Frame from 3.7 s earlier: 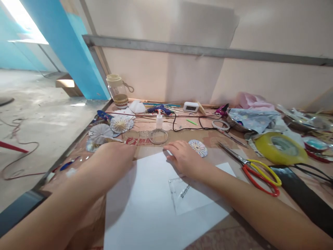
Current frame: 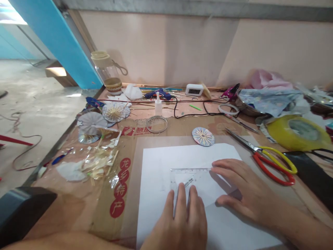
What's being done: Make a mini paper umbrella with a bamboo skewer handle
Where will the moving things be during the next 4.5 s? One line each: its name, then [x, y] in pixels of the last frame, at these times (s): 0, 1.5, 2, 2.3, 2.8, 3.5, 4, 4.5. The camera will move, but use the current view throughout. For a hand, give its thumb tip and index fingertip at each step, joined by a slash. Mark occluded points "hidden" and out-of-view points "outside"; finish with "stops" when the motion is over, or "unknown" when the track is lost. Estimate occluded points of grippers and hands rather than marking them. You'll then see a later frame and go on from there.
clear plastic set square: [186, 181] [186, 176] [191, 173] [190, 170] [192, 173] [188, 169] stops
small white paper piece: [200, 187] [195, 182] [201, 180] [200, 178] stops
left hand: [196, 217]/[199, 199] [195, 200]/[198, 180] [197, 203]/[200, 184] [184, 198]/[196, 179] [190, 202]/[196, 184] [191, 197]/[191, 179] [191, 200]/[190, 180] [191, 200]/[189, 182]
right hand: [217, 199]/[211, 170] [216, 193]/[206, 170] [219, 199]/[209, 181] [221, 194]/[211, 179] [221, 185]/[213, 175] stops

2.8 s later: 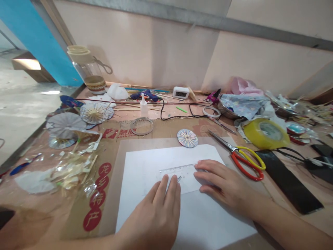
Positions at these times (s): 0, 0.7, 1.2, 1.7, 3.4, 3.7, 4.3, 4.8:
clear plastic set square: [175, 177] [170, 173] stops
left hand: [172, 207]/[179, 188] [173, 202]/[174, 183] [173, 204]/[173, 184] [173, 205]/[173, 186] unknown

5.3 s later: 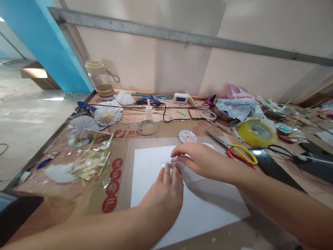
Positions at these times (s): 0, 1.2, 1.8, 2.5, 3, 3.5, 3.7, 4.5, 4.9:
right hand: [179, 157]/[172, 159] [175, 160]/[165, 156] [166, 166]/[155, 161] [168, 165]/[157, 162] [169, 157]/[161, 157] [165, 159]/[165, 162] [165, 159]/[165, 162] [166, 158]/[165, 161] [164, 154]/[163, 159]

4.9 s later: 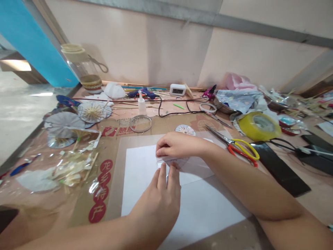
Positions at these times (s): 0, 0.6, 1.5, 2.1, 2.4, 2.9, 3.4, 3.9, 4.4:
right hand: [159, 154]/[158, 158] [161, 159]/[158, 163] [171, 158]/[168, 163] [170, 159]/[169, 163] [176, 159]/[170, 160] [177, 156]/[173, 158] [176, 154]/[174, 159] [182, 154]/[179, 157] [188, 152]/[182, 156]

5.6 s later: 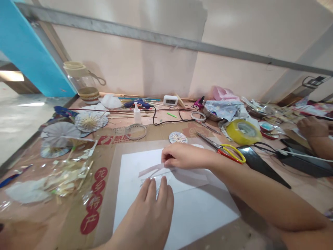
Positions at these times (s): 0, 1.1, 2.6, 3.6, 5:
clear plastic set square: [156, 182] [173, 177] [166, 174] [169, 169] [167, 171]
small white paper piece: [174, 181] [171, 182] [162, 182] stops
left hand: [169, 211]/[169, 190] [184, 202]/[183, 182] [178, 195]/[178, 177] stops
right hand: [166, 164]/[165, 167] [197, 175]/[189, 170] [188, 163]/[183, 162] [185, 169]/[191, 177] [186, 175]/[195, 183]

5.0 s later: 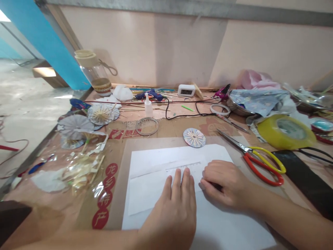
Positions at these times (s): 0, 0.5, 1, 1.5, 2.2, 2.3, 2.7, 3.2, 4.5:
left hand: [191, 202]/[193, 179] [189, 202]/[193, 180] [188, 202]/[192, 180] [190, 202]/[192, 181] [189, 201]/[192, 180] [188, 200]/[192, 179] [187, 200]/[192, 179] [186, 201]/[192, 180] [183, 204]/[192, 180]
right hand: [202, 180]/[213, 191] [207, 177]/[219, 187] [182, 163]/[177, 163] [169, 166]/[166, 170] [170, 163]/[167, 168] [170, 163]/[167, 167] [171, 162]/[167, 167] [170, 165]/[167, 168] [190, 163]/[184, 164]

